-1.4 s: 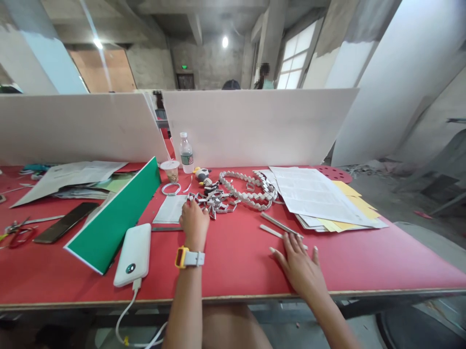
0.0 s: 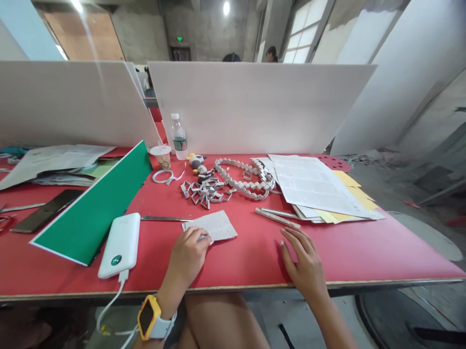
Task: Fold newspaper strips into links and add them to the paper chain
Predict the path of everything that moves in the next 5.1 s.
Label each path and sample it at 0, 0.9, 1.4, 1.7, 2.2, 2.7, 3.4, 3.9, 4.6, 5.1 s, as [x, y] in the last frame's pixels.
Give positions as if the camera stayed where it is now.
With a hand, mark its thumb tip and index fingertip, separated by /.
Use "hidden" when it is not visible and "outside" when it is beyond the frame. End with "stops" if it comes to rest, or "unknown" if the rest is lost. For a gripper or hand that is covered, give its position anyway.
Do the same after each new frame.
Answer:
newspaper piece folded into a strip: hidden [200, 234] [202, 238] [204, 237] [201, 238] [199, 240] [199, 245] [201, 242] [242, 224] [230, 252]
stack of newspaper pieces: [212, 227] [187, 229] [189, 229] [188, 228] [191, 230] [190, 233] [191, 234] [192, 232] [180, 228] [177, 226]
left hand: [205, 240]/[212, 242] [185, 249]/[188, 250] [188, 254]/[198, 253] [187, 254]/[199, 249] [191, 253]/[198, 254] [198, 253]/[199, 256] [200, 258]/[191, 237] [192, 252]/[179, 236] [204, 253]/[197, 235] [215, 275]/[219, 254]
right hand: [284, 245]/[280, 231] [224, 251]/[217, 236] [228, 249]/[225, 256] [228, 249]/[227, 253] [225, 248]/[216, 249] [214, 255]/[216, 251] [222, 244]/[217, 234] [220, 253]/[206, 242] [265, 259]/[252, 239] [264, 271]/[243, 266]

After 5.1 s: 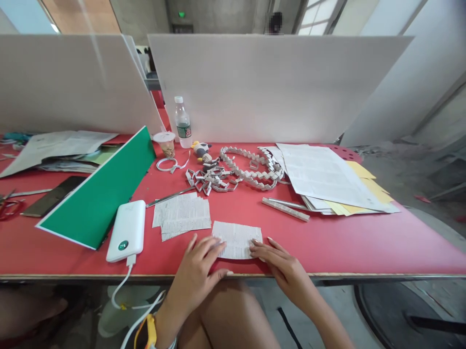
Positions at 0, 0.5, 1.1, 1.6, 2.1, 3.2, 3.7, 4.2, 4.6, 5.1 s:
newspaper piece folded into a strip: [237, 240] [233, 241] [231, 239] [230, 240] [230, 239] [232, 239] [232, 240] [228, 248] [234, 262] [232, 255]
left hand: [221, 262]/[225, 242] [213, 241]/[211, 229] [209, 232]/[208, 223] [207, 230]/[207, 223] [205, 232]/[207, 223] [206, 229]/[207, 221] [205, 229]/[206, 220] [229, 273]/[236, 257] [224, 279]/[236, 271] [216, 250]/[207, 256]
right hand: [271, 259]/[249, 254] [252, 235]/[253, 236] [249, 229]/[248, 224] [250, 224]/[251, 224] [248, 223]/[250, 221] [226, 267]/[220, 250] [243, 258]/[234, 247] [254, 268]/[244, 259] [254, 277]/[242, 270] [248, 249]/[254, 254]

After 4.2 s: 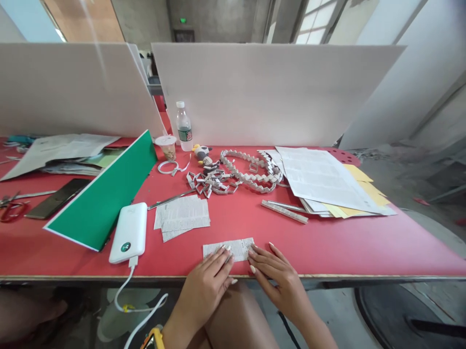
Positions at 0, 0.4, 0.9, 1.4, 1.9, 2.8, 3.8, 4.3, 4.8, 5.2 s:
newspaper piece folded into a strip: [229, 250] [234, 264] [233, 257] [233, 254] [233, 252] [237, 255] [235, 246] stops
left hand: [230, 274]/[236, 259] [225, 281]/[237, 273] [217, 252]/[208, 258] [214, 251]/[210, 254] [216, 247]/[207, 253] [225, 259]/[228, 255] [224, 245]/[225, 250] [222, 250]/[225, 250] [221, 251]/[223, 253] [219, 245]/[217, 242]
right hand: [254, 270]/[245, 261] [254, 278]/[242, 272] [248, 251]/[254, 256] [252, 249]/[256, 256] [252, 248]/[255, 255] [255, 267]/[246, 251] [245, 242]/[248, 248] [249, 243]/[251, 253] [248, 241]/[252, 248] [246, 241]/[254, 247]

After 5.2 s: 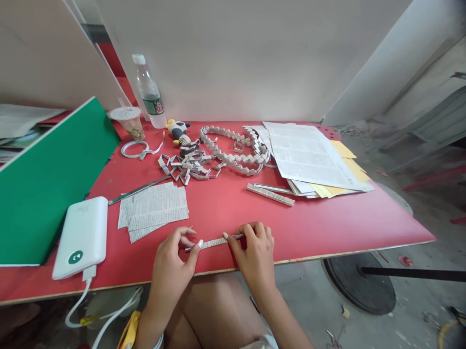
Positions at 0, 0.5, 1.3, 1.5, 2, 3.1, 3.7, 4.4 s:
newspaper piece folded into a strip: [214, 242] [213, 242] [214, 241] [211, 241] [268, 198] stops
newspaper piece folded into a strip: hidden hidden hidden hidden [153, 208] [145, 217] [175, 205] [218, 240]
stack of newspaper pieces: [154, 209] [154, 209] [154, 209] [154, 209] [154, 210] [141, 212] stops
left hand: [196, 241]/[194, 236] [192, 241]/[186, 237] [189, 242]/[188, 238] [182, 242]/[182, 236] [172, 219]/[163, 207] [160, 229]/[164, 228] [164, 233]/[175, 218] [197, 242]/[194, 226]
right hand: [229, 232]/[237, 237] [237, 231]/[244, 218] [250, 252]/[252, 224] [210, 269]/[209, 238] [262, 217]/[271, 194] [258, 243]/[251, 225] [244, 244]/[241, 220] [245, 232]/[246, 219]

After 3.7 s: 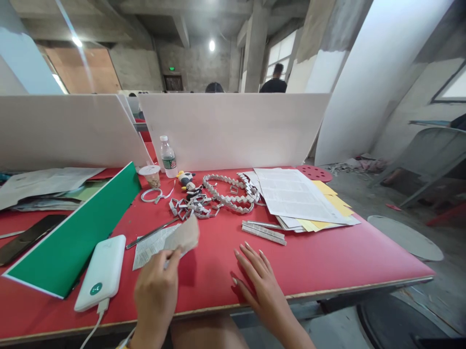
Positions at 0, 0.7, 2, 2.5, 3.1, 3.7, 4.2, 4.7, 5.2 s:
newspaper piece folded into a strip: [182, 238] [216, 274] [217, 275] [215, 294] [215, 287] [214, 288] [214, 287] [213, 283] [206, 283]
left hand: [172, 261]/[181, 250] [197, 275]/[196, 260] [196, 270]/[194, 258] [203, 308]/[213, 304] [199, 285]/[199, 281] [196, 286]/[196, 281] [195, 284]/[193, 275] [190, 286]/[187, 273] [185, 280]/[189, 268]
right hand: [239, 277]/[234, 251] [239, 265]/[240, 252] [216, 306]/[215, 279] [239, 307]/[230, 303] [232, 273]/[237, 282] [235, 262]/[235, 277] [238, 260]/[235, 272] [227, 259]/[229, 252] [223, 299]/[217, 274]

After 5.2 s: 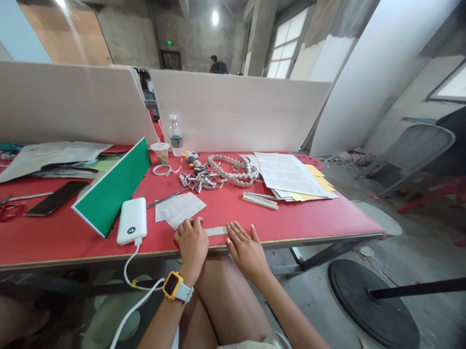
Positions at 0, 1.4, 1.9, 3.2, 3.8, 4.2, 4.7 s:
left hand: [200, 229]/[202, 222] [209, 232]/[208, 234] [208, 229]/[211, 230] [204, 228]/[209, 226] [201, 229]/[203, 225] [199, 228]/[201, 223] [186, 230]/[186, 226]
right hand: [230, 240]/[224, 225] [222, 229]/[220, 232] [223, 227]/[225, 230] [229, 225]/[231, 229] [233, 222]/[236, 225] [213, 240]/[214, 227] [225, 234]/[230, 220]

